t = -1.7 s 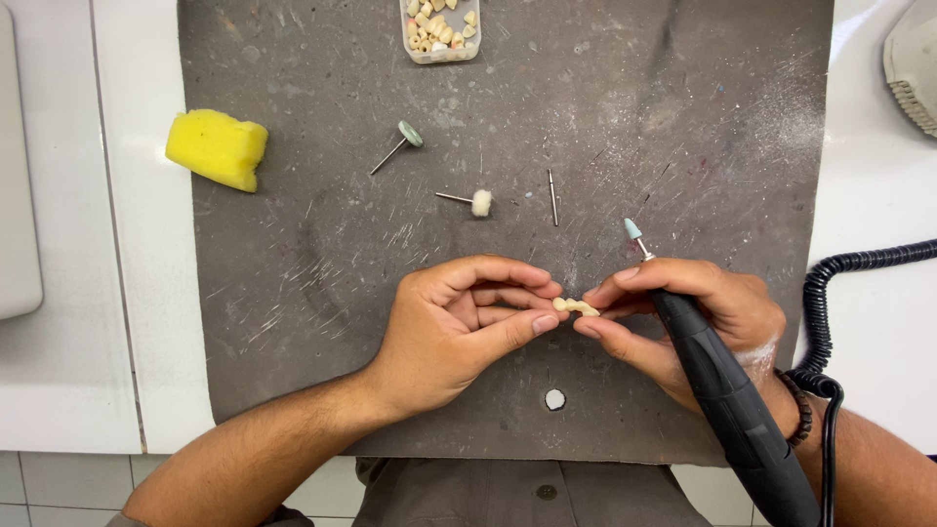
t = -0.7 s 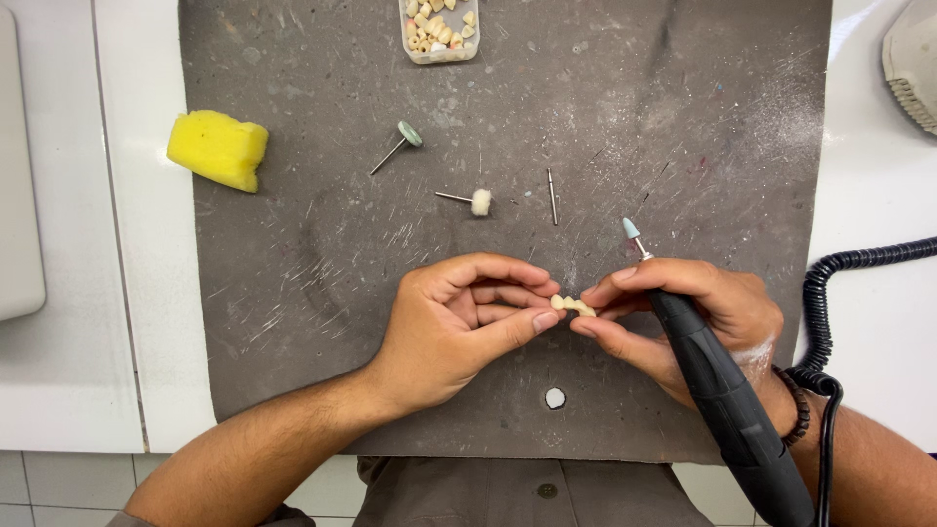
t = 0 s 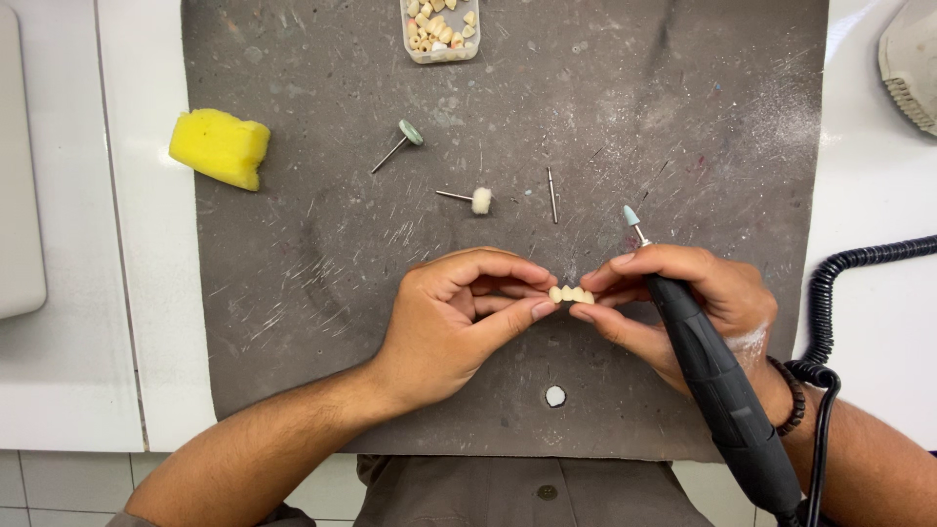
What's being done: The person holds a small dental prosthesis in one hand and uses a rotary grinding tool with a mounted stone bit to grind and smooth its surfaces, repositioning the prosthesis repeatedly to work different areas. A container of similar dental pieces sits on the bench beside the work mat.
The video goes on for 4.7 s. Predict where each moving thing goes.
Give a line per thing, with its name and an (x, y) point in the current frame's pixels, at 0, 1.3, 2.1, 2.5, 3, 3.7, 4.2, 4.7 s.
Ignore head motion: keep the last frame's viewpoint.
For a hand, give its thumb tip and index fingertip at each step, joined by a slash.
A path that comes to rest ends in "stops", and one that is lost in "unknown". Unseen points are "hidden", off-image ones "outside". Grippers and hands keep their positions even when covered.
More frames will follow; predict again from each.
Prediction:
ivory dental bridge: (571, 294) (558, 255) (563, 275) (563, 289) (549, 295) (557, 319) (553, 309) (555, 310)
black corded rotary tool with blue stone bit: (716, 381) (706, 349) (715, 369) (718, 388) (728, 414) (776, 408) (786, 385) (787, 358)
left hand: (536, 308)/(542, 278) (538, 271)/(545, 253) (543, 294)/(547, 277) (544, 308)/(548, 290) (530, 304)/(544, 279) (542, 329)/(544, 311) (526, 312)/(531, 303) (538, 319)/(534, 307)
right hand: (589, 307)/(616, 252) (587, 265)/(605, 220) (590, 283)/(610, 239) (593, 299)/(616, 255) (608, 362)/(609, 284) (600, 354)/(613, 328) (607, 331)/(622, 303) (607, 322)/(618, 299)

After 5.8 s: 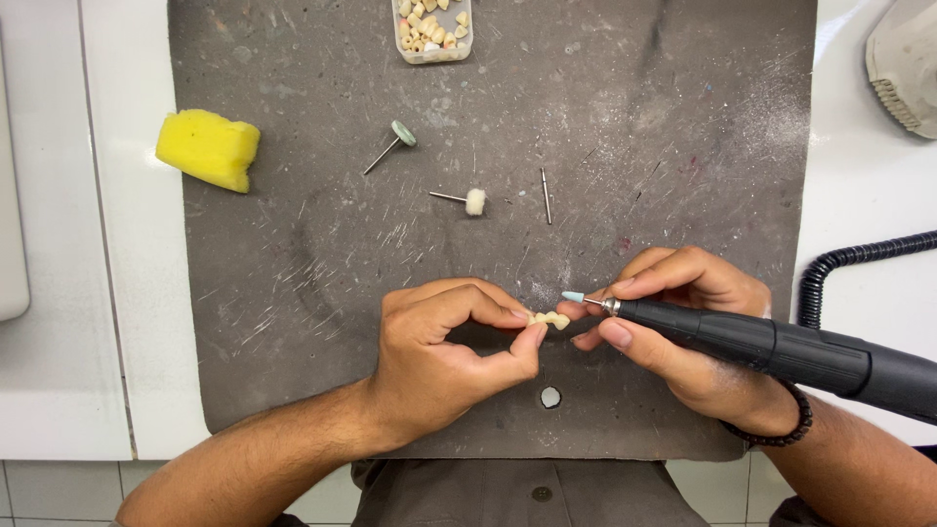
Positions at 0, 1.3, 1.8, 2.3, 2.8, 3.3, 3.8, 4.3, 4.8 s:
black corded rotary tool with blue stone bit: (783, 350) (782, 378) (758, 391) (805, 365) (785, 377) (781, 373) (804, 356) (760, 380) (754, 379)
left hand: (541, 332)/(520, 322) (540, 331)/(544, 314) (554, 335)/(548, 315) (557, 341)/(555, 318) (555, 339)/(554, 317) (551, 337)/(550, 318) stops
right hand: (611, 317)/(619, 293) (612, 360)/(619, 326) (638, 297)/(624, 265) (636, 326)/(629, 307) (605, 343)/(613, 321) (603, 352)/(606, 329) (627, 352)/(631, 331) (607, 323)/(630, 276) (601, 325)/(625, 273)

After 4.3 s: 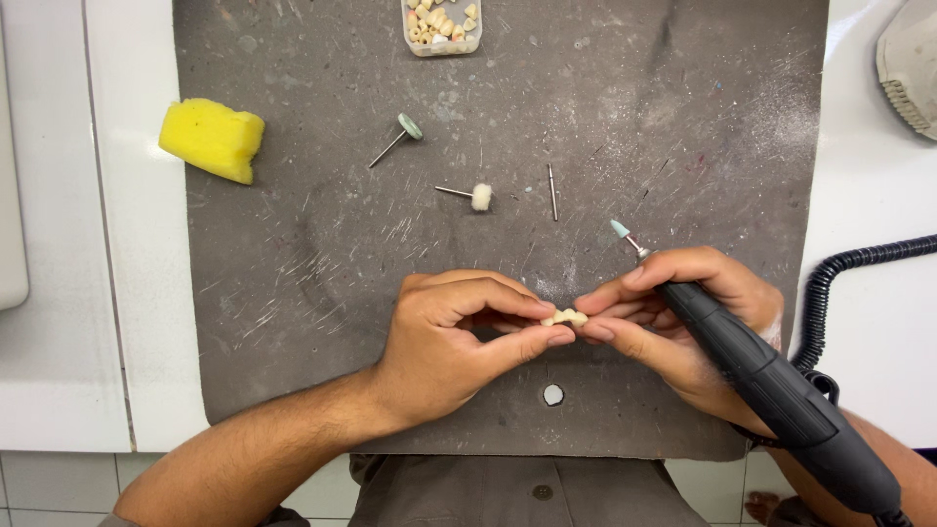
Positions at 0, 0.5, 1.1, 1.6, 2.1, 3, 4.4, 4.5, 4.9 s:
black corded rotary tool with blue stone bit: (761, 381) (756, 380) (756, 377) (755, 374) (753, 376) (745, 381) (737, 423) stops
left hand: (555, 337)/(548, 313) (556, 337)/(547, 317) (559, 339)/(550, 315) (552, 334)/(548, 306) (550, 332)/(546, 316) (547, 317)/(549, 295) (551, 337)/(547, 324) stops
right hand: (608, 321)/(632, 275) (603, 324)/(628, 272) (605, 321)/(630, 269) (608, 319)/(633, 264) (605, 322)/(632, 267) (600, 327)/(619, 269) (586, 352)/(602, 323) stops

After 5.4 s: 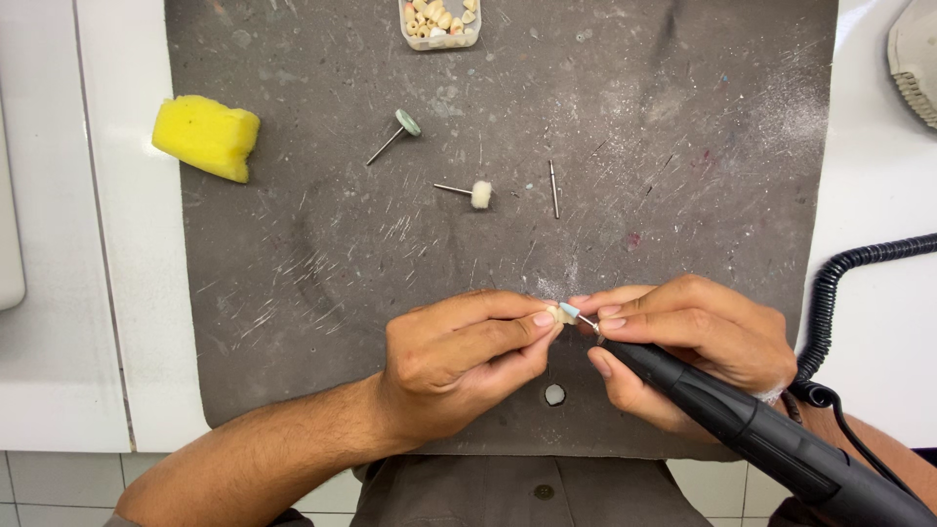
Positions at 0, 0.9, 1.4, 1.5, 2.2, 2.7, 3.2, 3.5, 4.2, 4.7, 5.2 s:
black corded rotary tool with blue stone bit: (742, 420) (743, 425) (793, 428) (805, 428) (906, 432) (725, 398) (724, 397) (727, 398) (719, 395) (778, 409) (762, 418)
left hand: (551, 335)/(548, 320) (549, 337)/(545, 324) (549, 322)/(540, 311) (548, 322)/(539, 311) (541, 317)/(535, 308) (555, 332)/(548, 316) (542, 329)/(555, 292) (542, 329)/(554, 297) (548, 336)/(559, 306) (544, 331)/(552, 301) (553, 334)/(554, 305)
right hand: (591, 348)/(608, 322) (592, 355)/(610, 327) outside/(854, 503) outside (811, 441)/(806, 413) (600, 312)/(651, 283) (605, 315)/(650, 284) (606, 320)/(644, 286) (603, 318)/(640, 281) (629, 339)/(638, 311) (602, 356)/(618, 324)

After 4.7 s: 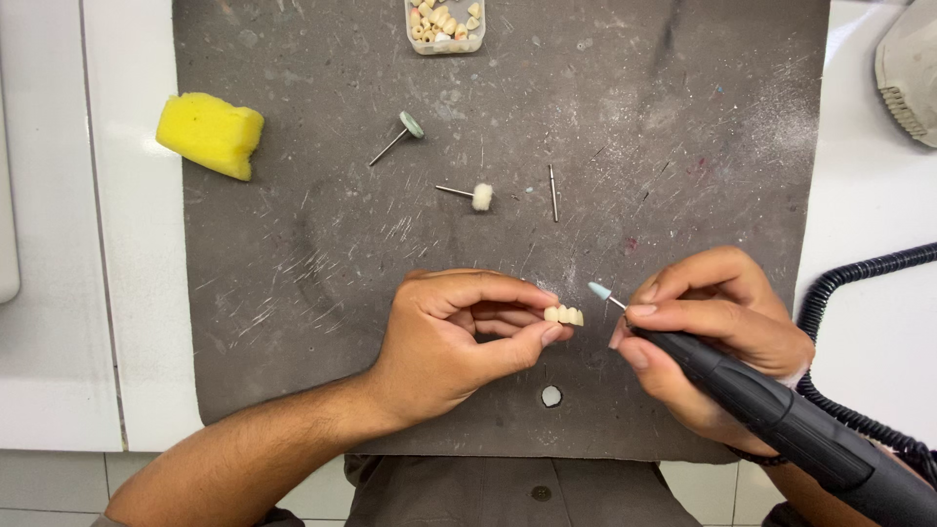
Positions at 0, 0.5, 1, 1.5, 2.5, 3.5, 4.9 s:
black corded rotary tool with blue stone bit: (772, 411) (757, 420) (752, 424) (766, 422) (764, 420) (781, 400) (732, 404)
left hand: (542, 334)/(551, 304) (552, 337)/(553, 308) (551, 335)/(556, 309) (545, 326)/(557, 298) (551, 330)/(558, 304) (536, 326)/(546, 302) (545, 340)/(566, 278)
right hand: (626, 342)/(635, 314) (599, 359)/(616, 328) (597, 356)/(618, 329) (609, 354)/(634, 326) (608, 353)/(630, 325) (676, 338)/(670, 284) (608, 333)/(645, 285)

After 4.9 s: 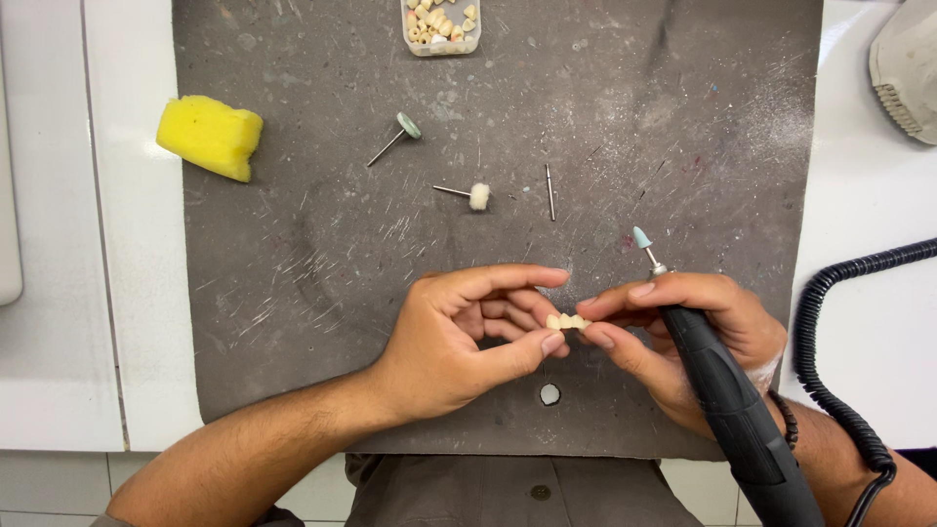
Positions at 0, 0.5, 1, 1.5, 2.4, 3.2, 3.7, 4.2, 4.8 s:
black corded rotary tool with blue stone bit: (729, 403) (729, 402) (728, 406) (731, 405) (766, 408) (746, 423) stops
left hand: (543, 339)/(563, 277) (542, 338)/(558, 307) (552, 351)/(571, 289) (568, 369)/(571, 311) (561, 349)/(548, 302) (559, 344)/(533, 310) stops
right hand: (606, 332)/(642, 284) (603, 333)/(640, 284) (604, 328)/(640, 283) (635, 357)/(637, 285) (601, 376)/(606, 344) (595, 366)/(603, 332) (584, 378)/(599, 348) stops

